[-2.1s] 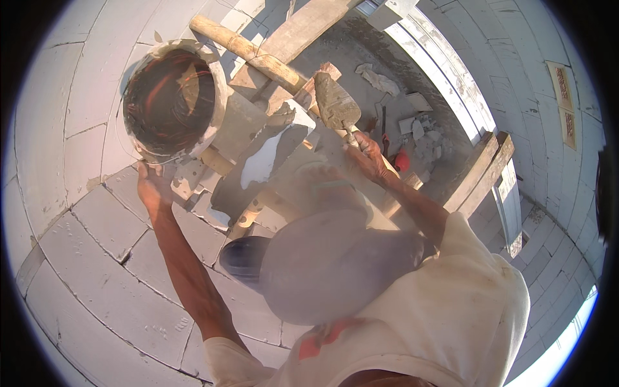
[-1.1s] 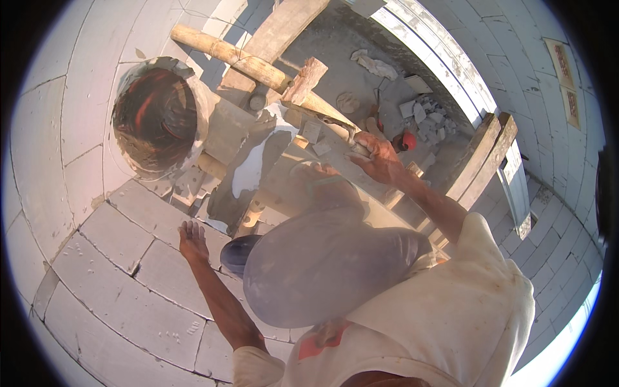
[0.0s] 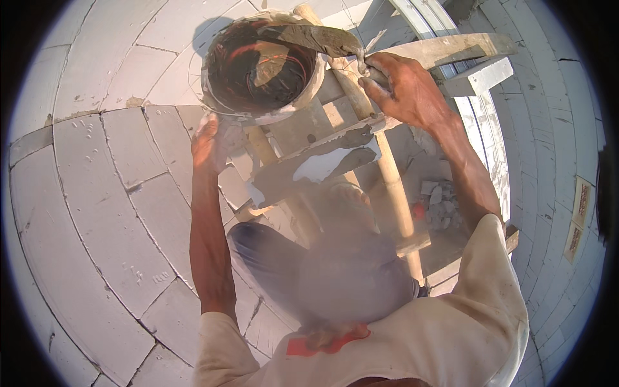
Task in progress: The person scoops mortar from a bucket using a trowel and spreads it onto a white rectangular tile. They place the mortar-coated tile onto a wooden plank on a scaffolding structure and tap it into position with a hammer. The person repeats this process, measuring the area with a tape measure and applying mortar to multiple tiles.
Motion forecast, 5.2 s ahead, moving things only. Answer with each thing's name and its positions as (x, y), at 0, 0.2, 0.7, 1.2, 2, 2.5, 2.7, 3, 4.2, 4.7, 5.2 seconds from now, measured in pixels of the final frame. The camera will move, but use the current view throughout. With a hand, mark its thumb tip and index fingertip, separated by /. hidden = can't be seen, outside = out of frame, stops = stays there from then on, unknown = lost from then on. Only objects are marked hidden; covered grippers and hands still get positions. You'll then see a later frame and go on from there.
mortar-coated trowel: (324, 41) (292, 42) (298, 70) (307, 61) (307, 85) (276, 64) (282, 63) (290, 61) (313, 91) (318, 76) (318, 77)
mortar-crusted bucket: (263, 68) (275, 56) (296, 63) (305, 64) (299, 68) (234, 79) (230, 87) stops
white rectangular block: (314, 166) (314, 166) (314, 166) (314, 166) (314, 166) (314, 166) (314, 166) (314, 166) (307, 162) (307, 151) (306, 153)
left hand: (217, 113)/(219, 106) (225, 85)/(224, 70) (238, 72)/(232, 50) (259, 68)/(252, 40) (267, 68)/(255, 44) (213, 101)/(214, 91) (227, 141)/(225, 131) (303, 191)/(294, 186) (293, 187)/(261, 164) (299, 187)/(265, 159) (298, 188)/(266, 162)
right hand: (367, 83)/(370, 63) (337, 56)/(338, 49) (331, 85)/(329, 85) (346, 80)/(349, 79) (321, 98)/(319, 91) (315, 91)/(322, 87) (322, 92)/(327, 90) (330, 89)/(336, 88) (356, 171)/(343, 117) (366, 156)/(345, 103) (359, 151)/(345, 96)

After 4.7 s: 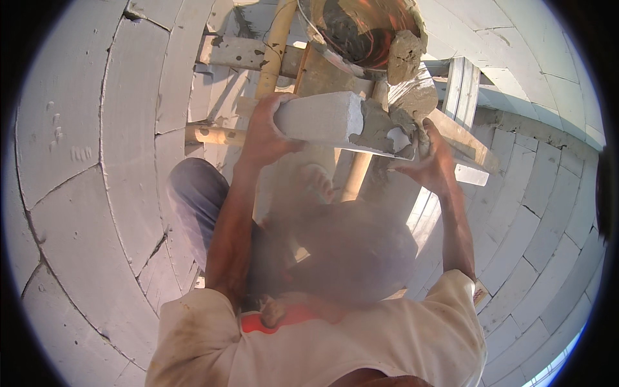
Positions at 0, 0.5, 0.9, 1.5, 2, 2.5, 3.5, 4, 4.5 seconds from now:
mortar-coated trowel: (411, 87) (402, 84) (421, 93) (460, 24) (342, 23) outside outside (388, 27) (348, 20)
white rectangular block: (343, 124) (334, 124) (337, 131) (297, 88) (244, 69) (247, 56) (208, 60) (194, 71) (203, 79)
left hand: (304, 146)/(293, 98) (302, 146)/(286, 100) (311, 150)/(303, 109) (263, 152)/(243, 103) (265, 112)/(202, 73) (254, 109)/(193, 76) (235, 86)/(176, 78) (207, 105)/(162, 105) (204, 121)/(169, 109)
right hand: (389, 167)/(409, 120) (380, 158)/(402, 113) (391, 160)/(411, 119) (430, 116)/(452, 77) (465, 92)/(467, 58) (461, 44)/(458, 20) (331, 56)/(326, 23) (421, 55)/(428, 46) (372, 41)/(368, 40)

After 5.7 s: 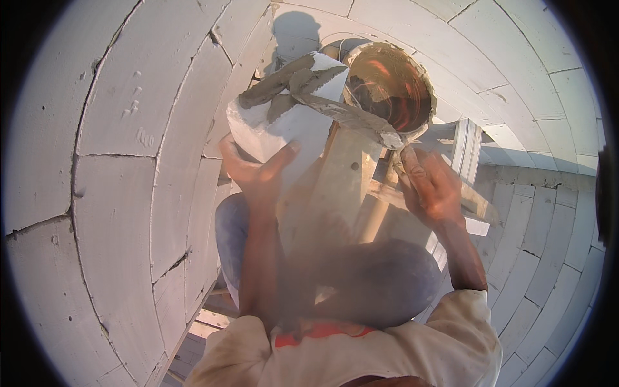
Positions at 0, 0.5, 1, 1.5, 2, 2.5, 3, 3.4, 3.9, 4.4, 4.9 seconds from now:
mortar-coated trowel: (360, 120) (377, 115) (394, 93) hidden hidden hidden hidden hidden hidden hidden hidden
white rectangular block: (286, 114) (276, 114) (293, 128) (376, 150) (550, 299) outside hidden hidden hidden hidden hidden
left hand: (296, 144)/(250, 130) (278, 146)/(242, 133) (235, 164)/(239, 132) (279, 167)/(279, 132) unknown
right hand: (406, 174)/(404, 145) (410, 169)/(414, 147) (421, 115)/(426, 97) (505, 251)/(493, 233) unknown

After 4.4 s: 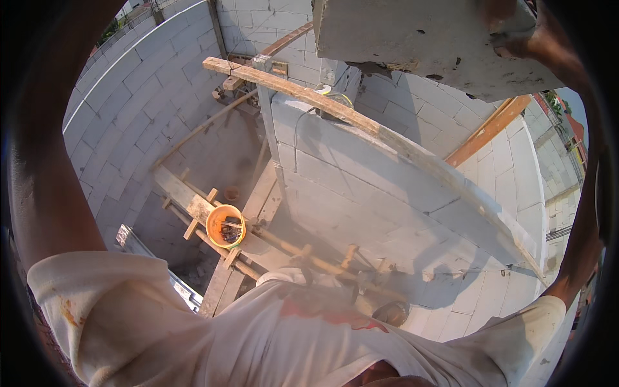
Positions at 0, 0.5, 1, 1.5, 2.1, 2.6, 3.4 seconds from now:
white rectangular block: (426, 41) (394, 42) (350, 41) (333, 49) (333, 52) stops
left hand: (464, 180)/(504, 90) (165, 118)/(150, 90) (215, 293)/(214, 293) (223, 306)/(226, 308) (222, 305)/(225, 306) (220, 305)/(223, 307) (235, 187)/(241, 185)
right hand: (507, 85)/(504, 18) (441, 29)/outside (382, 23)/(349, 4) (355, 28)/(328, 16) (352, 36)/(323, 25) (350, 32)/(322, 21) (353, 34)/(321, 19)

